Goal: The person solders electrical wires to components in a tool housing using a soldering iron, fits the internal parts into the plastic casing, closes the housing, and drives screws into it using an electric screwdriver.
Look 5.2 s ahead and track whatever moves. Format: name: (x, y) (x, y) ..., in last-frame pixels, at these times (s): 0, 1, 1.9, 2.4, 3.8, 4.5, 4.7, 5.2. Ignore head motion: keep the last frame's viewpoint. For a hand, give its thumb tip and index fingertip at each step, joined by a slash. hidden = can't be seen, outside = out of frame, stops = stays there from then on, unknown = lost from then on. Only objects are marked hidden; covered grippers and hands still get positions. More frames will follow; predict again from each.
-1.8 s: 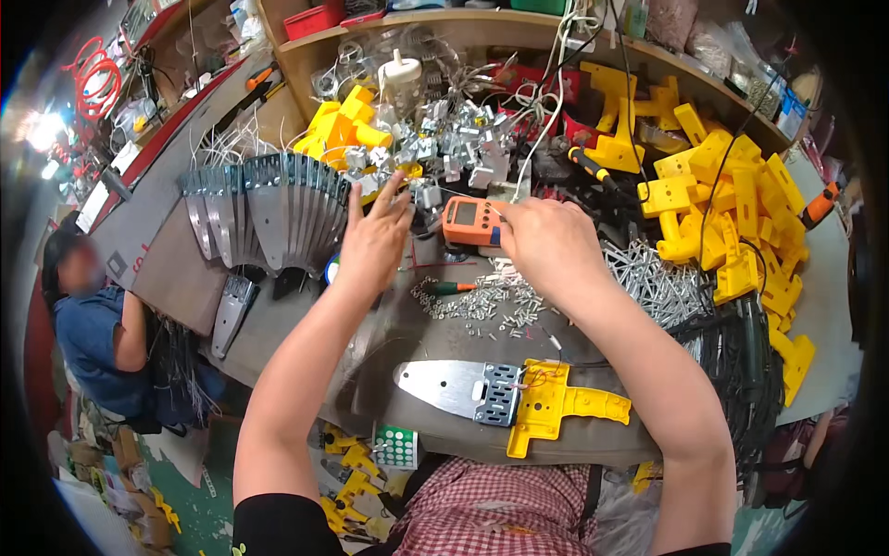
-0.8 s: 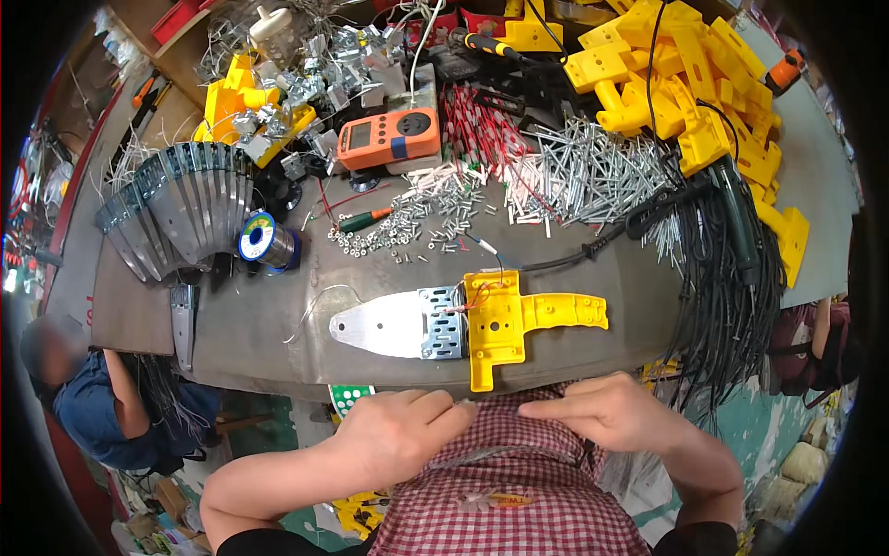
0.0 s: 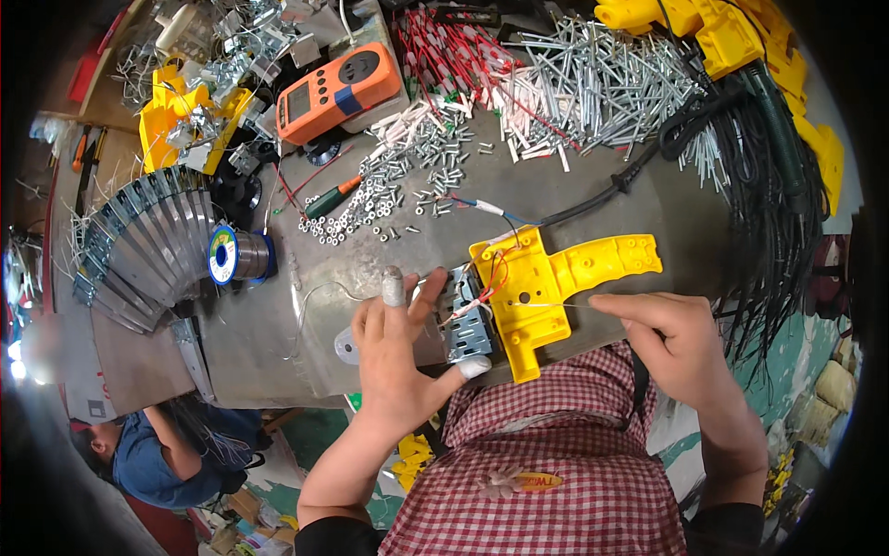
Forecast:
small metal and white thermostat switch: hidden hidden hidden hidden (546, 339) (529, 287) (525, 306) (516, 304)
yellow tool housing with metal heating plate and wires: (517, 296) (518, 293) (514, 279) (504, 267) (503, 269) (506, 255) (512, 249) (496, 278)
left hand: (474, 362)/(411, 272) (482, 361)/(408, 270) (507, 382)/(501, 354) (493, 377)/(491, 329) (475, 383)/(496, 349) (479, 383)/(499, 345) (488, 380)/(506, 342) (297, 303)/(298, 269)
right hand: (633, 321)/(605, 298) (605, 325)/(578, 309) (555, 314)/(556, 294) (568, 346)/(552, 306) (561, 361)/(566, 308) (535, 313)/(528, 280) (547, 313)/(518, 293) (550, 291)/(526, 228)

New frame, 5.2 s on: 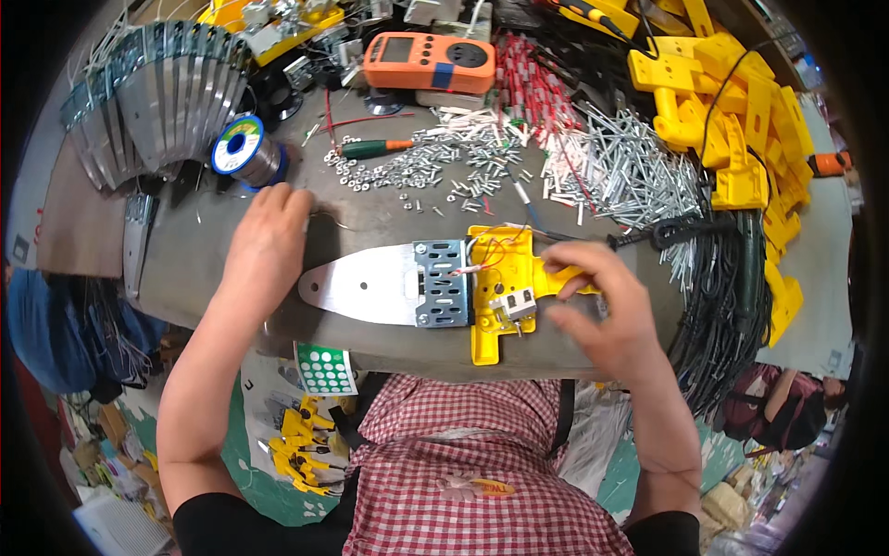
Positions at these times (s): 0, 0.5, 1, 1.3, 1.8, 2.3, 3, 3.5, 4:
yellow and black soldering iron: (586, 11) (586, 11) (586, 11) (635, 13) (602, 82) (595, 76) (579, 96) (544, 100) (545, 103)
loose length of solder wire: (322, 214) (394, 187) (282, 181) (301, 183) (305, 207) (309, 207) (299, 220) (290, 227) (291, 232)
left hand: (285, 230)/(304, 198) (340, 220)/(363, 172) (432, 194)/(444, 163) (448, 182)/(448, 159) (446, 161)/(444, 140) (448, 161)/(449, 141) (441, 216)/(443, 192) (430, 229)/(435, 203) (440, 235)/(442, 211)
right hand: (546, 310)/(553, 252) (499, 241)/(478, 215) (558, 18)/(559, 18) (633, 9)/(635, 8) (625, 46)/(614, 59) (616, 39)/(605, 59) (593, 46)/(578, 68) (550, 51)/(540, 73) (548, 55)/(539, 76)

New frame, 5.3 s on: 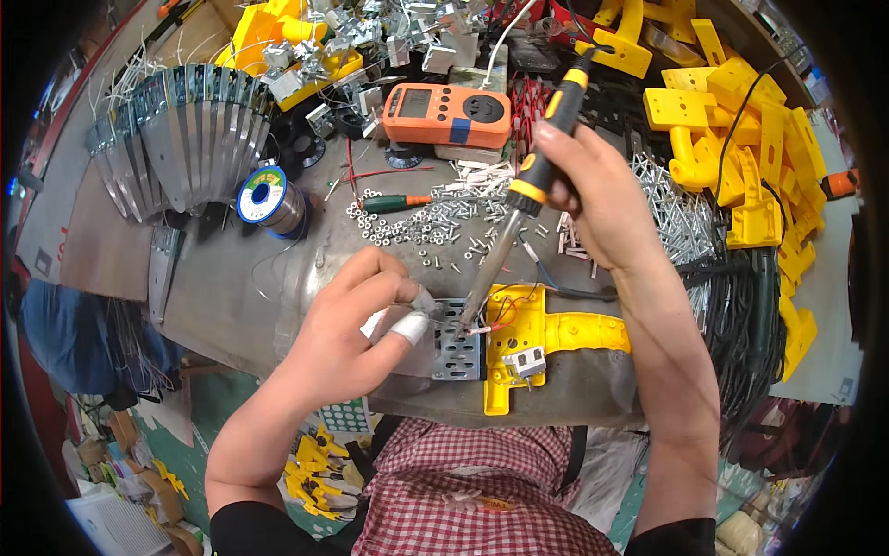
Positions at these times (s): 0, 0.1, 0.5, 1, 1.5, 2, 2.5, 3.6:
yellow and black soldering iron: (533, 181) (576, 182) (611, 242) (600, 247) (602, 245) (598, 247) (599, 250) (612, 256)
loose length of solder wire: (289, 309) (295, 310) (354, 318) (373, 314) (312, 310) (307, 292) (302, 270) (302, 270)
left hand: (413, 333)/(414, 307) (415, 342)/(416, 316) (465, 372)/(460, 362) (472, 373)/(462, 365) (380, 344)/(389, 336) (478, 349)/(490, 338) (482, 346)/(485, 325) (492, 353)/(491, 336)
right hand: (543, 125)/(534, 149) (592, 133)/(581, 155) (633, 207)/(620, 224) (622, 212)/(607, 226) (619, 215)/(602, 226) (615, 216)/(598, 228) (618, 217)/(601, 231) (633, 225)/(620, 235)

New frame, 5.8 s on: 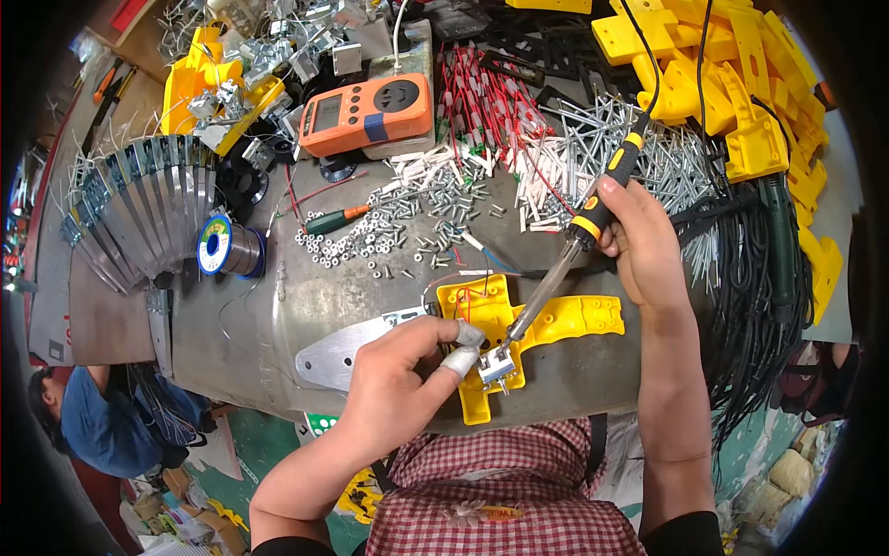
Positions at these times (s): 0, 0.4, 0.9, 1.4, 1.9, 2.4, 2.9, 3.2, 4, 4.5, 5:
loose length of solder wire: (228, 320) (228, 320) (228, 320) (228, 320) (253, 378) (294, 342) (313, 338) (314, 336) (227, 323) stops
left hand: (465, 359)/(463, 339) (464, 361)/(465, 339) (464, 359)/(465, 338) (448, 370)/(464, 343) (370, 418)/(380, 409) (432, 364)/(434, 353) (445, 365)/(446, 350) (444, 363)/(444, 354) (452, 272)/(460, 233) (461, 341)/(478, 306) (475, 342)/(484, 311)
right hand: (604, 178)/(595, 202) (606, 179)/(596, 203) (603, 179)/(594, 203) (601, 181)/(590, 205) (610, 172)/(603, 197) (604, 178)/(593, 200) (597, 182)/(586, 199) (593, 182)/(584, 205) (586, 184)/(581, 207) (590, 182)/(583, 206) (594, 186)/(586, 210)

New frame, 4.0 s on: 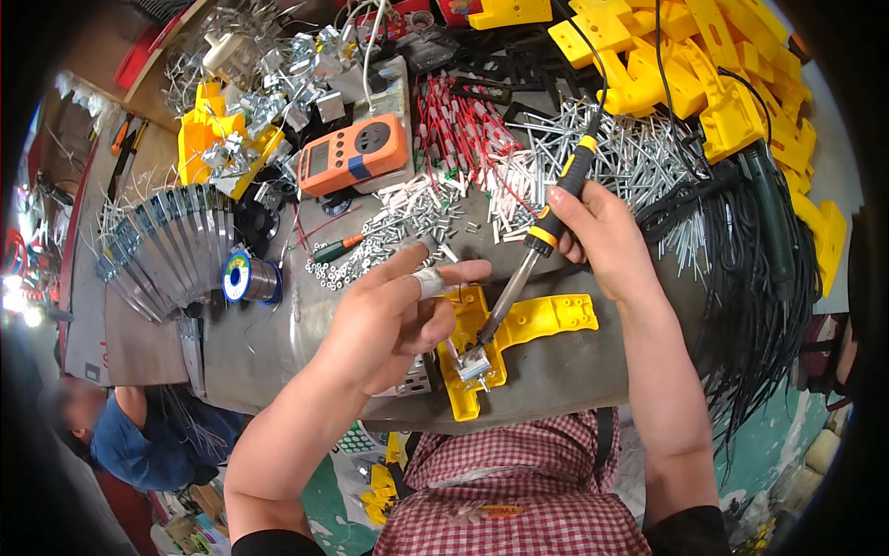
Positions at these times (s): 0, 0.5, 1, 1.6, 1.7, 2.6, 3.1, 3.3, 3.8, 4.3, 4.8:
yellow and black soldering iron: (547, 228) (547, 228) (551, 230) (561, 223) (559, 225) (462, 2) (448, 23) stops
left hand: (425, 284)/(440, 250) (446, 345)/(458, 312) (460, 345)/(465, 317) (465, 346)/(467, 310) (466, 346)/(468, 311) (472, 349)/(469, 316) (463, 349)/(463, 318) (465, 346)/(464, 315) (460, 349)/(458, 316) (468, 353)/(468, 319) (472, 356)/(471, 320)
right hand: (548, 190)/(550, 212) (549, 188)/(551, 211) (554, 191)/(554, 214) (570, 183)/(566, 210) (566, 185)/(563, 210) (453, 16)/outside (491, 261)/(489, 254) (463, 281)/(460, 273) (463, 289)/(460, 279) (439, 290)/(440, 279) (439, 289)/(440, 282)

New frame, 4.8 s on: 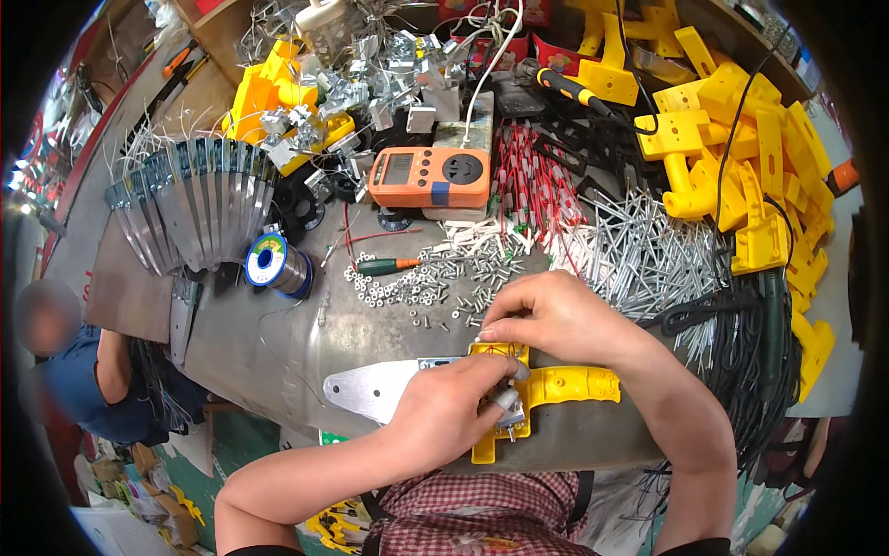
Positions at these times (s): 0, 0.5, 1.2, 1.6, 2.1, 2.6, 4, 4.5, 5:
left hand: (502, 405)/(512, 372) (506, 404)/(516, 374) (504, 407)/(514, 376) (500, 408)/(515, 375) (504, 406)/(516, 375) (502, 400)/(512, 371) (484, 408)/(499, 393) (478, 407)/(498, 384) (468, 405)/(481, 382)
right hand: (492, 336)/(489, 329) (489, 342)/(488, 329) (490, 338)/(489, 324) (495, 328)/(494, 319) (494, 329)/(493, 317) (522, 322)/(517, 282) (501, 434)/(519, 415) (499, 432)/(512, 409) (503, 433)/(515, 405)

